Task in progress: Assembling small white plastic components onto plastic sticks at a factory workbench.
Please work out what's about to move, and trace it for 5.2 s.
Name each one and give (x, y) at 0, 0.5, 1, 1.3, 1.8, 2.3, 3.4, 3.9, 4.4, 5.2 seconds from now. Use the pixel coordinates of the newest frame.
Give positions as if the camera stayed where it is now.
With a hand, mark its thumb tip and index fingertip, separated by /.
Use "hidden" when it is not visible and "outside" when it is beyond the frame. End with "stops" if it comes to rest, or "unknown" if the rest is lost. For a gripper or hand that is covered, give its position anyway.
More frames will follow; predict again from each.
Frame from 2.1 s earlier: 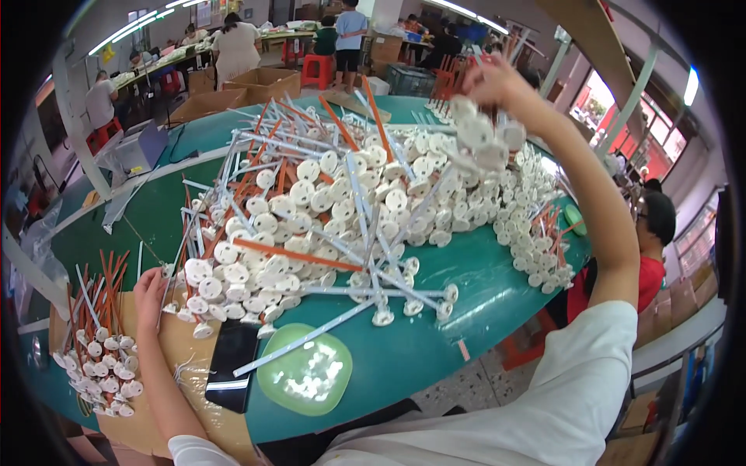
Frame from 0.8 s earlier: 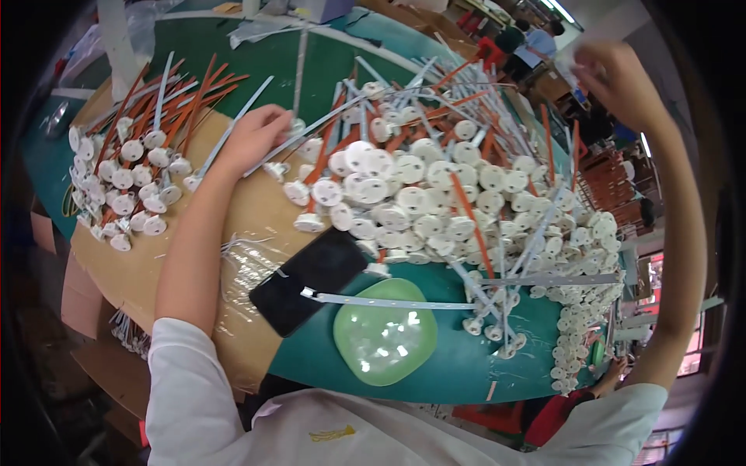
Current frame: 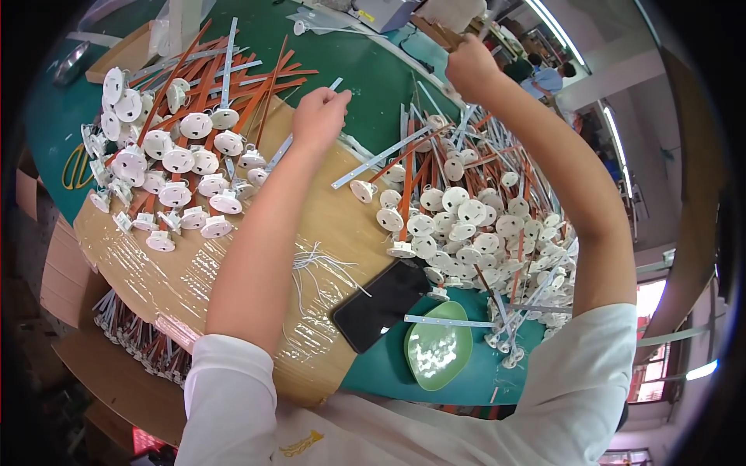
bundle of white and orange sticks with round bases: hidden hidden hidden (369, 107) (331, 77) (328, 73) (358, 63) (369, 80) (362, 68) (351, 80)
left hand: (347, 93)/(343, 108) (390, 99)/(366, 75) (333, 64)/(358, 67) (391, 108)/(384, 101) (346, 87)/(349, 105) (342, 79)/(351, 101) (374, 104)/(385, 96) (378, 120)/(386, 115) (384, 100)/(381, 105) (383, 118)/(375, 116)
right hand: (459, 85)/(462, 83) (404, 125)/(406, 122) (409, 112)/(410, 110) (393, 73)/(389, 63) (425, 145)/(401, 140) (453, 83)/(450, 76) (453, 49)/(451, 40) outside (444, 58)/(441, 57) (400, 125)/(408, 140)

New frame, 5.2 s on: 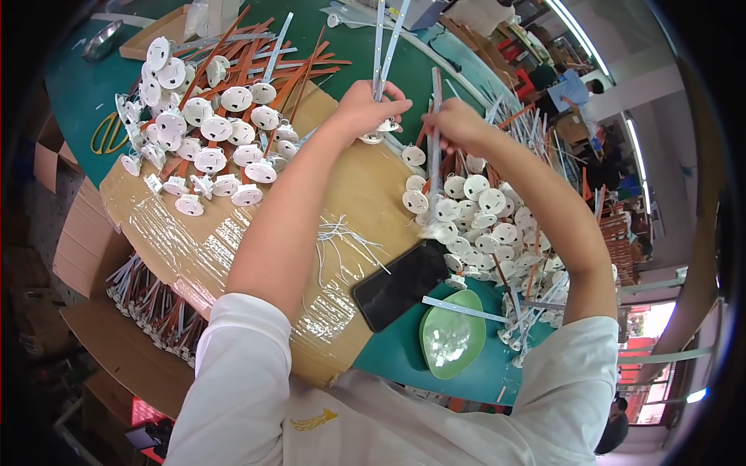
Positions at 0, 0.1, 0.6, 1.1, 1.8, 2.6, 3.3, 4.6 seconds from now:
bundle of white and orange sticks with round bases: (381, 70) (384, 71) (388, 73) (372, 70) (372, 74) (358, 62) (408, 52) (413, 79)
left hand: (411, 108)/(403, 106) (411, 108)/(404, 107) (417, 109)/(411, 106) (404, 93)/(400, 93) (396, 81)/(392, 85) (387, 76)/(386, 78) (428, 81)/(427, 89) (436, 97)/(432, 89)
right hand: (426, 117)/(434, 131) (430, 106)/(435, 121) (417, 112)/(427, 123) (416, 72)/(422, 85) (404, 102)/(416, 111) (433, 191)/(422, 183) (522, 159)/(519, 145) (448, 92)/(440, 60)

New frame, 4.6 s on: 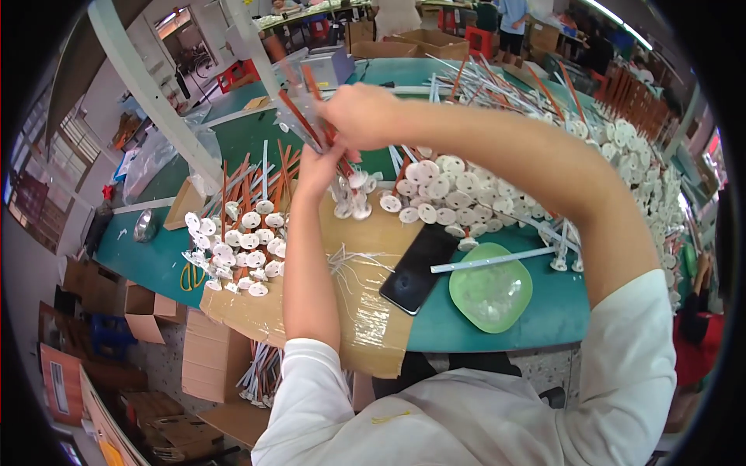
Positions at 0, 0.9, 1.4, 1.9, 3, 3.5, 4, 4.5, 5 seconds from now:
bundle of white and orange sticks with round bases: (324, 142) (634, 79) (641, 138) (614, 143) hidden hidden hidden hidden hidden
right hand: (341, 134)/(323, 120) (628, 281)/(630, 282) (619, 288)/(626, 283) (621, 290)/(630, 281) (508, 408)/(509, 399) (461, 449)/(455, 438) (496, 457)/(484, 449) outside outside

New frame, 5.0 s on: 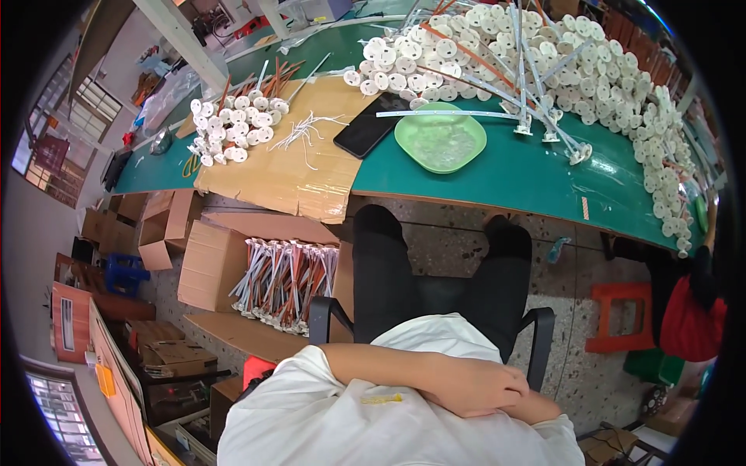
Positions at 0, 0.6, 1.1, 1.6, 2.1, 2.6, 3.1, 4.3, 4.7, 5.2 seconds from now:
LED strip stick with white round base: (451, 113) (451, 113) (451, 113) (460, 149) (535, 60) (556, 220) (447, 211) (355, 226) (264, 262) (301, 242)
left hand: (494, 417)/(507, 402) (480, 376)/(487, 370) (454, 191)/(448, 177) (449, 207)/(457, 198) (468, 163)/(463, 143) (507, 301)/(533, 276) (452, 308)/(462, 279) (394, 316)/(408, 284) (342, 274)/(333, 255) (388, 268)/(376, 251)
right hand: (419, 389)/(406, 376) (449, 370)/(438, 359) (571, 146)/(576, 142) (508, 131)/(507, 123) (513, 71)/(518, 79) (554, 227)/(540, 208) (464, 311)/(472, 304) (424, 301)/(422, 295) (448, 171)/(444, 162) (484, 156)/(481, 141)

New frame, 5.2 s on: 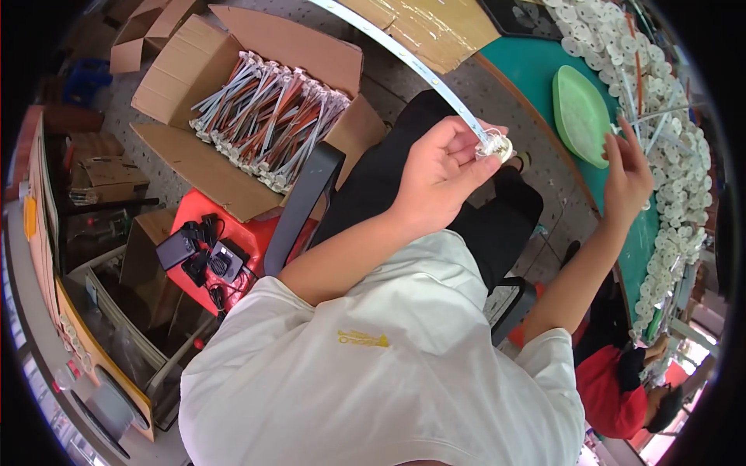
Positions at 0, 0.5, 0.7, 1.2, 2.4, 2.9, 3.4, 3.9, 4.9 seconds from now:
LED strip stick with white round base: (408, 58) (383, 81) (400, 88) (465, 126) (459, 137) outside hidden hidden hidden
LED strip stick with white round base: (664, 114) (664, 114) (664, 114) (664, 114) (664, 114) (664, 114) (664, 114) (647, 125) (618, 164)
left hand: (496, 165)/(493, 137) (498, 168)/(497, 137) (497, 172)/(498, 140) (501, 207)/(501, 172) (493, 203)/(490, 169) (494, 56)/(491, 31) unknown
right hand: (612, 140)/(615, 128) (463, 228)/(470, 218) (473, 230)/(482, 221) (517, 216)/(528, 215) (505, 214)/(514, 209) (526, 193)/(534, 188) (563, 210)/(568, 209) (623, 123)/(621, 132) (531, 267)/(562, 261)

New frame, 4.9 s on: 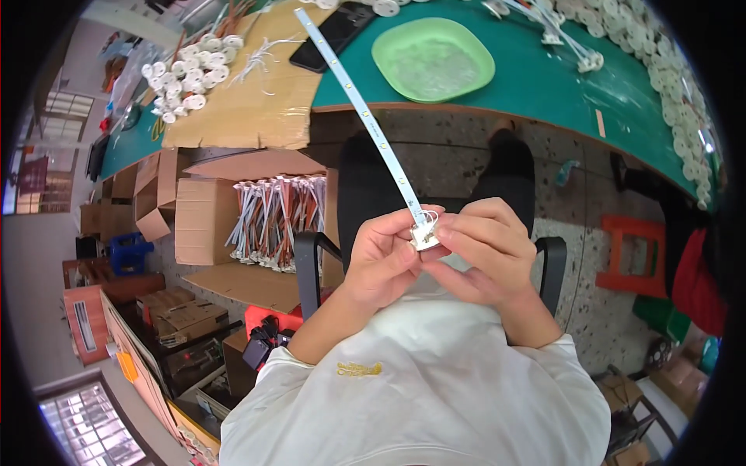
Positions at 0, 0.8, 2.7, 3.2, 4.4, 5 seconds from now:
LED strip stick with white round base: (364, 114) (358, 120) (287, 191) (339, 205) (189, 56) hidden
left hand: (407, 250)/(434, 205) (411, 271)/(434, 219) (370, 212)/(350, 161) (411, 245)/(395, 194) (215, 54)/(201, 54) (193, 43)/(172, 33)
right hand: (440, 250)/(452, 228) (451, 249)/(451, 244) (422, 249)/(421, 244) (442, 229)/(443, 225) (450, 166)/(446, 154) (582, 41)/(588, 32)

